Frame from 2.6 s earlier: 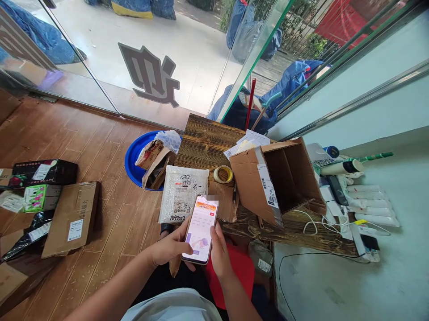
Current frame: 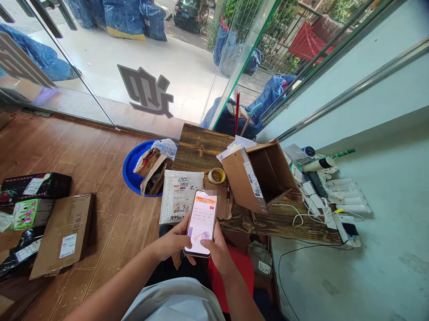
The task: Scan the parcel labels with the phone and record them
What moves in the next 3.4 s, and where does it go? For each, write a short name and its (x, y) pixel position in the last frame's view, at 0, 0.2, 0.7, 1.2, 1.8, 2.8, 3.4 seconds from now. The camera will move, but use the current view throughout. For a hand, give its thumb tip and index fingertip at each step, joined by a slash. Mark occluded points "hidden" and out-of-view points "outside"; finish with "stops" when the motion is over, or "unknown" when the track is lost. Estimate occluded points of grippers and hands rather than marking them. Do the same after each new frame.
right hand: (201, 239)/(203, 215) (205, 233)/(205, 214) (197, 242)/(202, 214) (199, 234)/(203, 213) (211, 209)/(204, 211) (206, 217)/(201, 214) (204, 216)/(200, 214)

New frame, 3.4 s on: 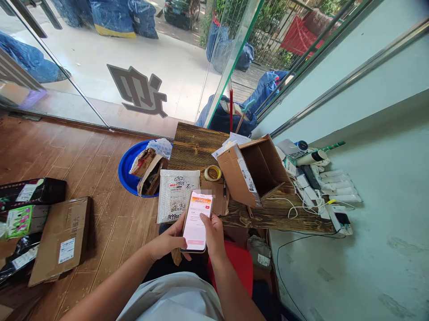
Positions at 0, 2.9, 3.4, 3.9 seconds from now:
smartphone: (198, 221) (193, 221) (192, 220) (218, 229)
left hand: (185, 248)/(187, 205) (179, 248)/(192, 205) (175, 247)/(191, 203) (200, 250)/(222, 214)
right hand: (200, 212)/(196, 211) (224, 228)/(227, 211) (193, 242)/(198, 214) (196, 249)/(227, 224)

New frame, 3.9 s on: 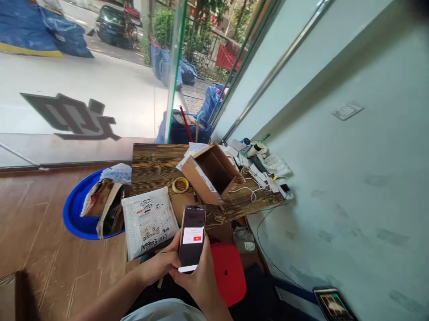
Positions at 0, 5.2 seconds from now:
smartphone: (192, 238) outside
left hand: (176, 267)/(193, 223) outside
right hand: (174, 268)/(200, 230) outside

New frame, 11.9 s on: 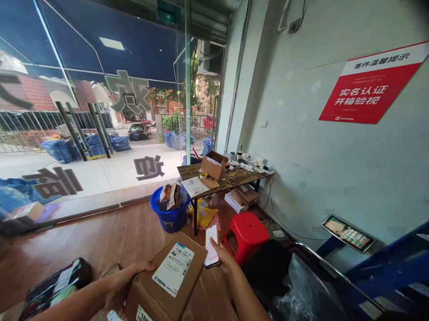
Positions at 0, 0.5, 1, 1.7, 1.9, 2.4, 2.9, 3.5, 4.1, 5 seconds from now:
smartphone: (212, 246) (215, 191) (210, 173) (213, 175) (211, 171) (209, 172) (208, 172) (208, 174) (208, 173) (207, 171)
small cardboard parcel with white and blue label: (166, 281) (178, 191) (187, 186) (197, 182) (196, 185) (197, 187) stops
left hand: (154, 262)/(153, 280) (172, 194)/(173, 198) unknown
right hand: (211, 237)/(208, 236) (217, 188)/(217, 187) (212, 168)/(212, 172) (216, 168)/(213, 173) (215, 165)/(211, 170) (209, 170)/(210, 173) (207, 171)/(208, 173) (208, 172)/(209, 175) (207, 172)/(208, 175) (207, 170)/(207, 172)

